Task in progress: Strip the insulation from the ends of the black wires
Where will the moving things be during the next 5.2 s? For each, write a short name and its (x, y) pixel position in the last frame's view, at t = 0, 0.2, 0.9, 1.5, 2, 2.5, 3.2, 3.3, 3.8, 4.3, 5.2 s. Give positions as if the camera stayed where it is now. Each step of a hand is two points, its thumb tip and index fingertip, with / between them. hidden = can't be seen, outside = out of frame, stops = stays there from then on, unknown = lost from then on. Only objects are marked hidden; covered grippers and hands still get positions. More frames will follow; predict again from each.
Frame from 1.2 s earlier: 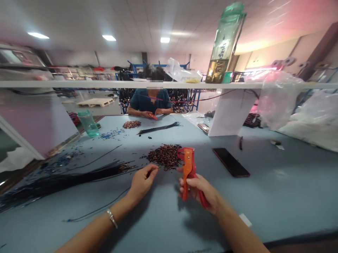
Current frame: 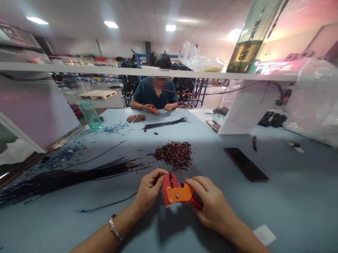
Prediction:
orange and red wire stripper: (178, 193) (184, 188) (191, 189) (191, 189) (191, 189) (191, 190) (188, 189) (188, 189) (189, 186) (203, 175) (178, 198)
single black wire with blue tip: (123, 200) (121, 201) (122, 199) (124, 198) (124, 198) (123, 198) (123, 199) (123, 199) (126, 198) (124, 196) (133, 196)
left hand: (167, 175)/(169, 179) (167, 175)/(170, 179) (167, 178)/(170, 183) (169, 180)/(172, 184) (169, 181)/(172, 186) (169, 181)/(173, 184) (168, 179)/(172, 182) (168, 178)/(172, 182) (169, 177)/(173, 181) (168, 177)/(169, 182) (179, 193)/(177, 192)
right hand: (194, 199)/(184, 183) (192, 202)/(184, 185) (199, 208)/(187, 198) (198, 210)/(186, 200) (196, 210)/(188, 205) (193, 210)/(196, 212) (185, 207)/(193, 213) (184, 206)/(193, 212) (187, 199)/(192, 206) (200, 187)/(194, 184) (190, 199)/(183, 188)

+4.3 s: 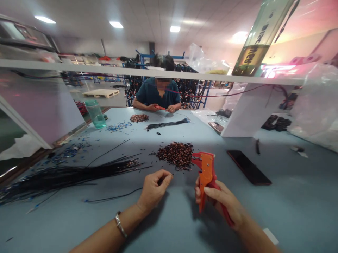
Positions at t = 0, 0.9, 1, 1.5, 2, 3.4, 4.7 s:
orange and red wire stripper: (207, 176) (181, 198) (181, 198) (182, 196) (182, 195) (189, 178) (216, 172)
single black wire with blue tip: (129, 193) (137, 193) (137, 193) (137, 194) (138, 193) (138, 194) (139, 191)
left hand: (172, 176)/(172, 182) (183, 192)/(180, 191) (184, 193)/(181, 191) (187, 197)/(185, 198) (189, 198)/(182, 203) (182, 182)/(180, 189) (178, 185)/(182, 188)
right hand: (204, 187)/(198, 184) (193, 199)/(186, 187) (193, 199)/(186, 187) (191, 199)/(186, 187) (192, 201)/(185, 189) (192, 187)/(189, 182) (206, 182)/(202, 175)

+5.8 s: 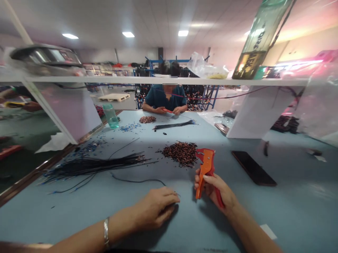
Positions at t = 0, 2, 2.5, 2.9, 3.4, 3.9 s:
single black wire with blue tip: (148, 181) (157, 171) stops
bundle of black wires: (95, 165) (100, 172) (97, 168) (100, 169) (98, 158) (121, 166)
left hand: (174, 207)/(183, 206) (117, 171)/(119, 165) (116, 169)/(118, 164) (118, 169)/(120, 164) (115, 156)/(119, 155) (141, 169)/(142, 166)

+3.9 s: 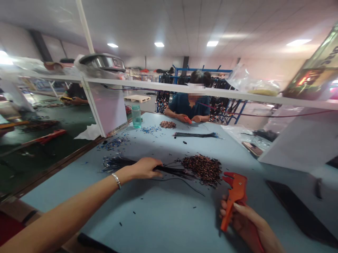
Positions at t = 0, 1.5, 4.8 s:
bundle of black wires: (145, 167) (132, 154) (153, 157)
left hand: (161, 174)/(161, 170) (156, 154)/(156, 148) (162, 158)/(162, 152)

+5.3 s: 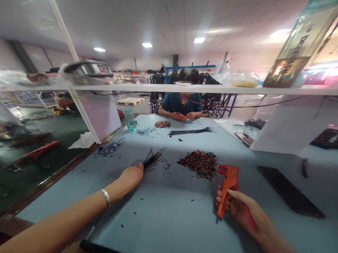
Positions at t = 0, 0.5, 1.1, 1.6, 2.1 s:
bundle of black wires: (132, 177) (146, 160) (99, 231) (142, 174) (136, 172)
left hand: (145, 175)/(145, 168) (161, 162)/(161, 156) (103, 224)/(107, 227) (146, 176)/(149, 180) (139, 171)/(143, 173)

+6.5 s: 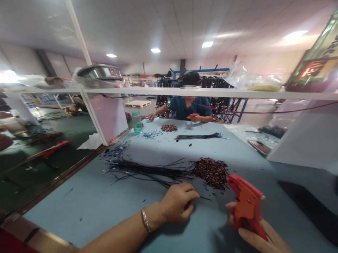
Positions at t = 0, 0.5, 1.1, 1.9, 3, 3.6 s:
orange and red wire stripper: (247, 205) (231, 214) (210, 226) (258, 191) stops
left hand: (191, 205)/(200, 201) (199, 220)/(208, 215) outside/(226, 220) (170, 166)/(172, 157) (161, 166)/(166, 164) (164, 175)/(169, 168)

